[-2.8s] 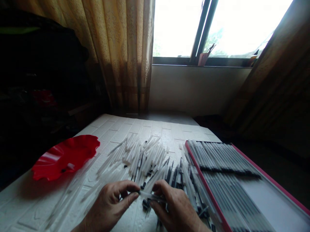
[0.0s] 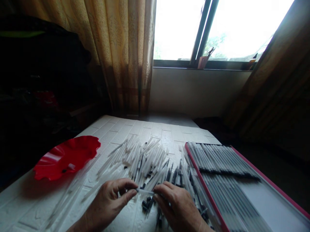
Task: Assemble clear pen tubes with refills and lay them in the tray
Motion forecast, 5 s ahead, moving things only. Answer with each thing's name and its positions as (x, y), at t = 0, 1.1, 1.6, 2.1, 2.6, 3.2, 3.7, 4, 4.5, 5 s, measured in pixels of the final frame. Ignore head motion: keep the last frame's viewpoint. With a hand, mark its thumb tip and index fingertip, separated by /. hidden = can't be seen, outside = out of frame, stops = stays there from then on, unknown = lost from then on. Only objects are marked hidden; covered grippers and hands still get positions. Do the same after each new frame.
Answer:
clear pen tube with black refill: (152, 193) (172, 177) (176, 178) (174, 178) (173, 179) (160, 185) (156, 188) (155, 190) (155, 193) (153, 195)
small clear pen tip cap: hidden hidden hidden hidden hidden (140, 174) (144, 182) (142, 184) (143, 189) (143, 192)
left hand: (136, 191)/(138, 191) (130, 179)/(133, 176) (126, 178)/(130, 180) (141, 167)/(140, 163) (139, 168)/(140, 163) (139, 177)/(141, 174) (141, 184)/(146, 182) (141, 187)/(146, 184) (143, 193)/(146, 189) (145, 195)/(147, 196)
right hand: (156, 196)/(152, 195) (174, 168)/(171, 175) (176, 170)/(165, 171) (174, 169)/(164, 171) (173, 171)/(163, 175) (160, 185)/(160, 193) (159, 191)/(155, 193) (158, 193)/(153, 195) (158, 196)/(152, 195) (156, 198)/(153, 205)

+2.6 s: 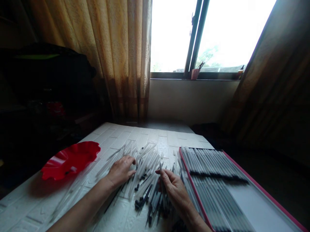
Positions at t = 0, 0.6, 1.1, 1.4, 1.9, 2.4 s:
clear pen tube with black refill: (162, 179) (150, 184) (148, 187) (146, 189) (147, 192) (145, 194)
small clear pen tip cap: hidden (134, 175) (136, 181) (135, 184) (136, 188) (136, 191)
left hand: (134, 170)/(135, 166) (133, 177)/(135, 175) (134, 183)/(139, 181) (134, 186)/(139, 183) (136, 191)/(139, 189) (137, 194)/(140, 195)
right hand: (161, 170)/(155, 175) (151, 184)/(151, 191) (150, 190)/(147, 192) (149, 192)/(145, 195) (149, 195)/(144, 195) (147, 196)/(145, 204)

